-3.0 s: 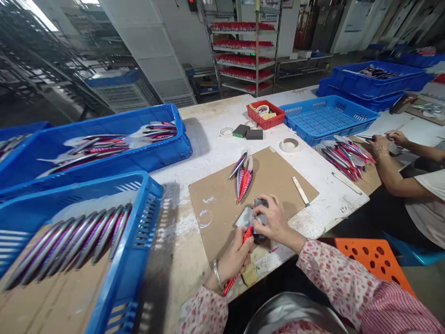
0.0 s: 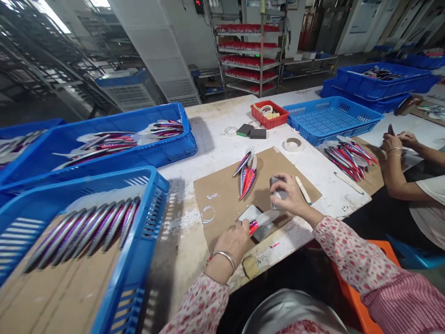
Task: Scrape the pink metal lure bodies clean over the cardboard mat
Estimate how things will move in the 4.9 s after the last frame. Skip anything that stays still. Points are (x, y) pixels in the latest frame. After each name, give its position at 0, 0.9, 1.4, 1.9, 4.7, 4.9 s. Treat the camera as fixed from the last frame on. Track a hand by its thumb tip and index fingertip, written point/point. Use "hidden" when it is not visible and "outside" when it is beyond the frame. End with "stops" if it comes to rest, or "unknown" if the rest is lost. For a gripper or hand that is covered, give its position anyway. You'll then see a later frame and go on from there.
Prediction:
gray sanding sponge: (276, 191) (266, 197) (248, 201) (272, 193) (270, 182) (277, 184)
right hand: (273, 196)/(272, 193) (255, 208)/(254, 206) (250, 208)/(253, 205) (257, 203)/(258, 203) (265, 183)/(264, 182) (276, 175)/(275, 173)

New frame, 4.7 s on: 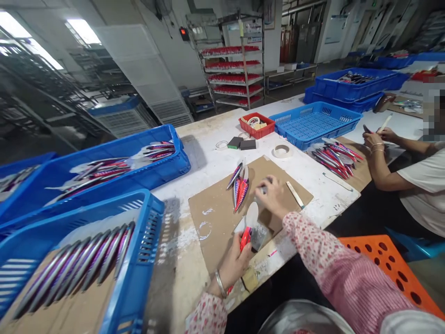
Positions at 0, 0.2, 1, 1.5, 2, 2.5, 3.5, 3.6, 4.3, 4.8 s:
pink and red lure with clear lip: hidden (241, 241) (248, 247) (248, 249) (247, 245) (248, 249) (244, 245) stops
gray sanding sponge: (263, 192) (270, 193) (258, 219) (258, 222) (261, 204) (257, 227) (261, 203) (248, 212) (253, 210) (242, 213)
right hand: (258, 193)/(258, 192) (268, 184)/(267, 182) (254, 218)/(254, 217) (255, 217)/(255, 216) (256, 212)/(255, 211) (253, 220)/(252, 217) (255, 214)/(253, 211) (246, 221)/(244, 218) (248, 220)/(247, 217) (245, 226)/(244, 222)

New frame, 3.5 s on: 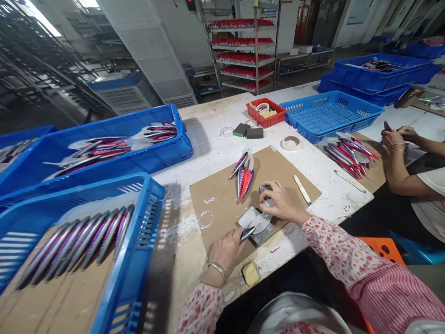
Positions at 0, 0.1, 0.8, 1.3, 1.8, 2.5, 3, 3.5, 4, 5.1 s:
pink and red lure with clear lip: (245, 236) (245, 235) (246, 235) (246, 236) (247, 236) (247, 236) (244, 240) (246, 236) (245, 235) (255, 240)
gray sanding sponge: (266, 196) (251, 204) (256, 202) (245, 205) (262, 198) (263, 198) (236, 213) (250, 204) (246, 205) (264, 213)
left hand: (241, 238)/(242, 233) (240, 240)/(241, 235) (240, 241)/(242, 236) (240, 241)/(241, 236) (241, 242)/(243, 237) (240, 242)/(243, 238) (239, 241)/(240, 238) (239, 241)/(240, 238) (238, 241)/(240, 239) (255, 245)/(251, 236)
right hand: (259, 206)/(257, 203) (248, 213)/(247, 209) (251, 212)/(250, 209) (248, 218)/(246, 213) (252, 211)/(250, 208) (253, 210)/(252, 207) (242, 221)/(241, 216) (247, 216)/(244, 211) (241, 216)/(240, 212) (258, 211)/(257, 208)

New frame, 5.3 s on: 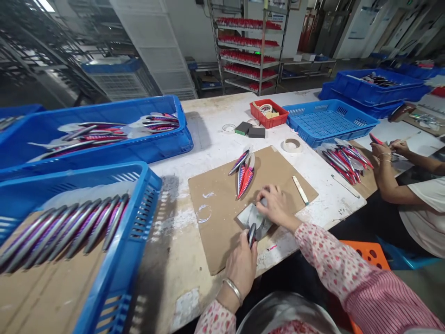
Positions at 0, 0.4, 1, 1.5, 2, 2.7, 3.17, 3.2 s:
pink and red lure with clear lip: (251, 237) (251, 238) (250, 237) (250, 236) (244, 232) (244, 232) (239, 231) (236, 233)
gray sanding sponge: (264, 201) (261, 216) (263, 207) (263, 208) (265, 196) (262, 196) (273, 186) (277, 187)
left hand: (252, 243)/(248, 234) (252, 242)/(249, 233) (251, 242)/(249, 233) (250, 242)/(248, 232) (239, 237)/(241, 232) (237, 238)/(239, 235) (241, 235)/(238, 234) (242, 234)/(239, 234)
right hand: (258, 204)/(258, 202) (257, 211)/(256, 208) (258, 207)/(257, 205) (260, 208)/(259, 206) (255, 205)/(255, 202) (253, 208)/(251, 205) (265, 188)/(265, 186) (271, 185)/(271, 184)

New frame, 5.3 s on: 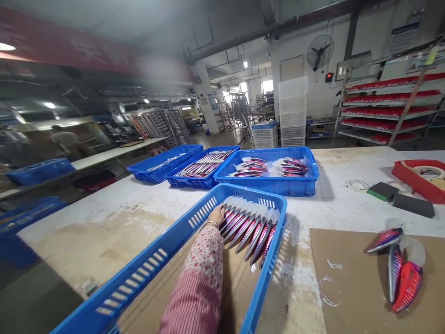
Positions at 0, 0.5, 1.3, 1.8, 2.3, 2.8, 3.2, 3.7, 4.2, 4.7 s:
pink and red lure with clear lip: (222, 215) (240, 222) stops
pink and red lure with clear lip: (407, 286) (407, 286) (381, 298) outside outside outside outside stops
left hand: (228, 208)/(225, 205) (312, 212)/(311, 203) (391, 290)/(381, 284) outside outside outside outside outside outside outside

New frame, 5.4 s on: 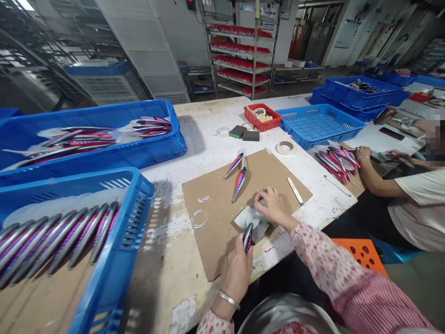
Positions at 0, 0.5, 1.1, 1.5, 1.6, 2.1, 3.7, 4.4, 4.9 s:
gray sanding sponge: (261, 202) (260, 217) (266, 195) (244, 211) (249, 208) (261, 202) (238, 210) (241, 210) (249, 207)
left hand: (247, 249)/(245, 239) (248, 248)/(246, 239) (236, 247)/(238, 239) (234, 245)/(233, 243) stops
right hand: (257, 208)/(255, 209) (255, 211)/(254, 210) (261, 202)/(262, 199) (246, 218)/(246, 213) (247, 218)/(247, 213) (249, 216)/(247, 213) (234, 222)/(235, 212) (245, 217)/(244, 214) (247, 217)/(246, 214)

